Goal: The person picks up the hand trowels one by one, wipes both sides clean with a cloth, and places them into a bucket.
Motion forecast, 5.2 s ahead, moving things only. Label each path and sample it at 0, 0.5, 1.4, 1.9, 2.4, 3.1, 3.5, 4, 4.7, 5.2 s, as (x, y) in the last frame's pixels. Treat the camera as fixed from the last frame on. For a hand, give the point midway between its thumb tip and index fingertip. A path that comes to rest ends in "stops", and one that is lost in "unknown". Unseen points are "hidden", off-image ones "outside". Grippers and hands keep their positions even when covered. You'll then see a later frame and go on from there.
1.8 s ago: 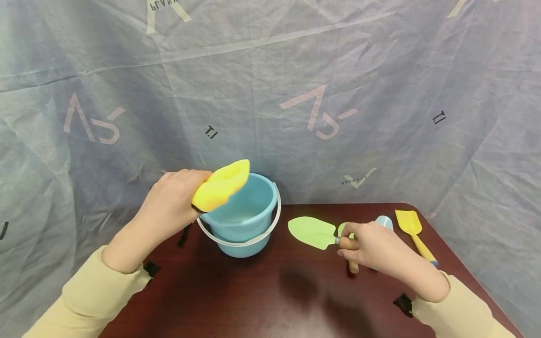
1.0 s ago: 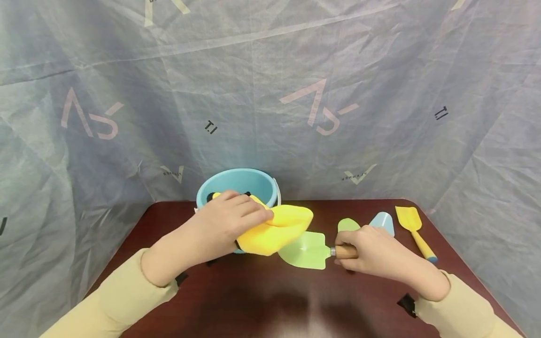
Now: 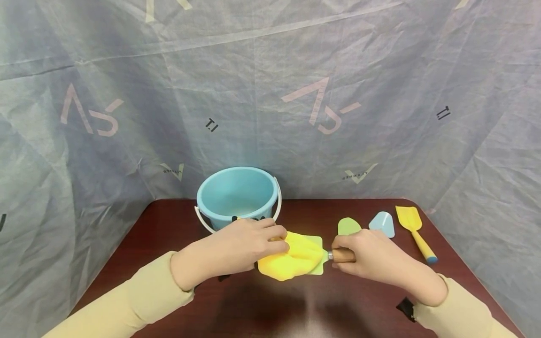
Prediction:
yellow cloth with black trim: (283, 253) (278, 254) (253, 252) (239, 239) (257, 228) (284, 229) (290, 236) (294, 243) (290, 247) (277, 248)
left hand: (273, 249) (264, 250) (242, 250) (229, 239) (251, 228) (281, 226) (287, 233) (290, 244) (280, 249) (267, 248)
right hand: (340, 262) (342, 264) (351, 268) (352, 267) (348, 266) (342, 261) (341, 259) (340, 257) (342, 261) (347, 260)

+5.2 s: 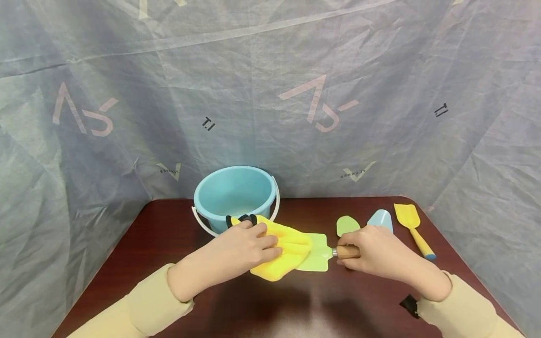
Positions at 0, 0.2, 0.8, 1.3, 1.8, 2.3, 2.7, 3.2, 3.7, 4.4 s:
yellow cloth with black trim: (276, 248) (267, 248) (249, 247) (231, 240) (240, 228) (267, 230) (281, 236) (285, 244) (284, 249) (270, 250)
left hand: (266, 248) (260, 249) (243, 249) (225, 244) (235, 231) (266, 232) (278, 238) (277, 245) (273, 251) (261, 251)
right hand: (346, 259) (348, 261) (355, 261) (357, 259) (352, 261) (346, 261) (339, 261) (336, 262) (335, 264) (344, 264)

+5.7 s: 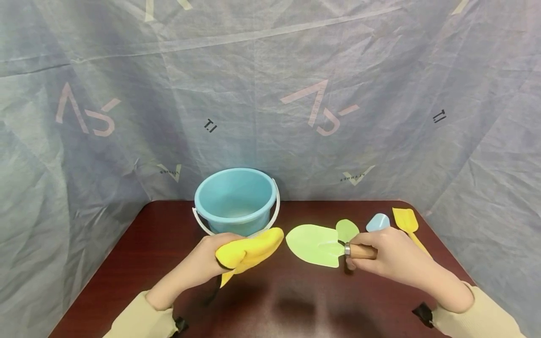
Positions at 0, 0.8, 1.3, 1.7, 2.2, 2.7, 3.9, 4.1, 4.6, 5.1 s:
yellow cloth with black trim: (245, 252) (268, 256) (291, 263) (288, 263) (284, 262) (269, 260) (236, 262) (242, 264) (259, 263) (281, 267)
green trowel with wooden handle: (330, 247) (322, 239) (319, 240) (318, 241) (320, 242) (325, 245) (329, 244) (328, 243) (323, 242) (319, 241)
left hand: (245, 255) (271, 248) (292, 249) unknown
right hand: (356, 260) (345, 253) (340, 253) (339, 254) (347, 254) (355, 256) (353, 255) (352, 255) (352, 254) (348, 254)

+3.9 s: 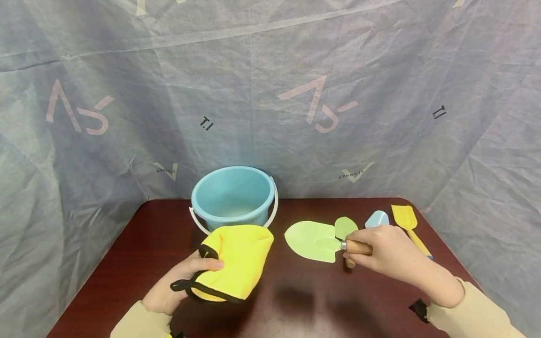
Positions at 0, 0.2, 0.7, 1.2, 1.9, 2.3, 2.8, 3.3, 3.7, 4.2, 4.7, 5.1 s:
yellow cloth with black trim: (233, 263) (239, 265) (257, 263) (280, 267) (293, 264) (287, 267) (276, 263) (261, 260) (250, 256) (240, 253) (229, 253) (234, 260)
green trowel with wooden handle: (328, 243) (327, 242) (322, 242) (318, 241) (313, 243) (312, 247) (313, 247) (314, 247) (316, 248) stops
left hand: (229, 260) (236, 261) (259, 260) (282, 259) (292, 255) (286, 256) (276, 256) (260, 257) (248, 254) (235, 251) (223, 253) (230, 260)
right hand: (352, 255) (352, 254) (351, 254) (347, 254) (339, 257) (337, 260) (343, 258) (344, 259) stops

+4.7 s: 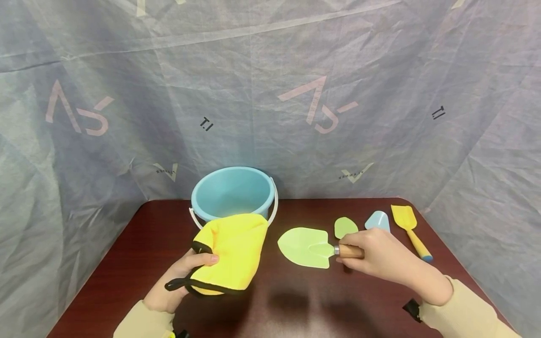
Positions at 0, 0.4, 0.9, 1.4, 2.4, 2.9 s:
yellow cloth with black trim: (229, 253) (234, 261) (248, 270) (267, 271) (285, 267) (284, 268)
left hand: (224, 254) (231, 260) (249, 266) (268, 265) (285, 258) (282, 260)
right hand: (350, 260) (349, 258) (345, 255) (339, 255) (334, 257) (332, 258)

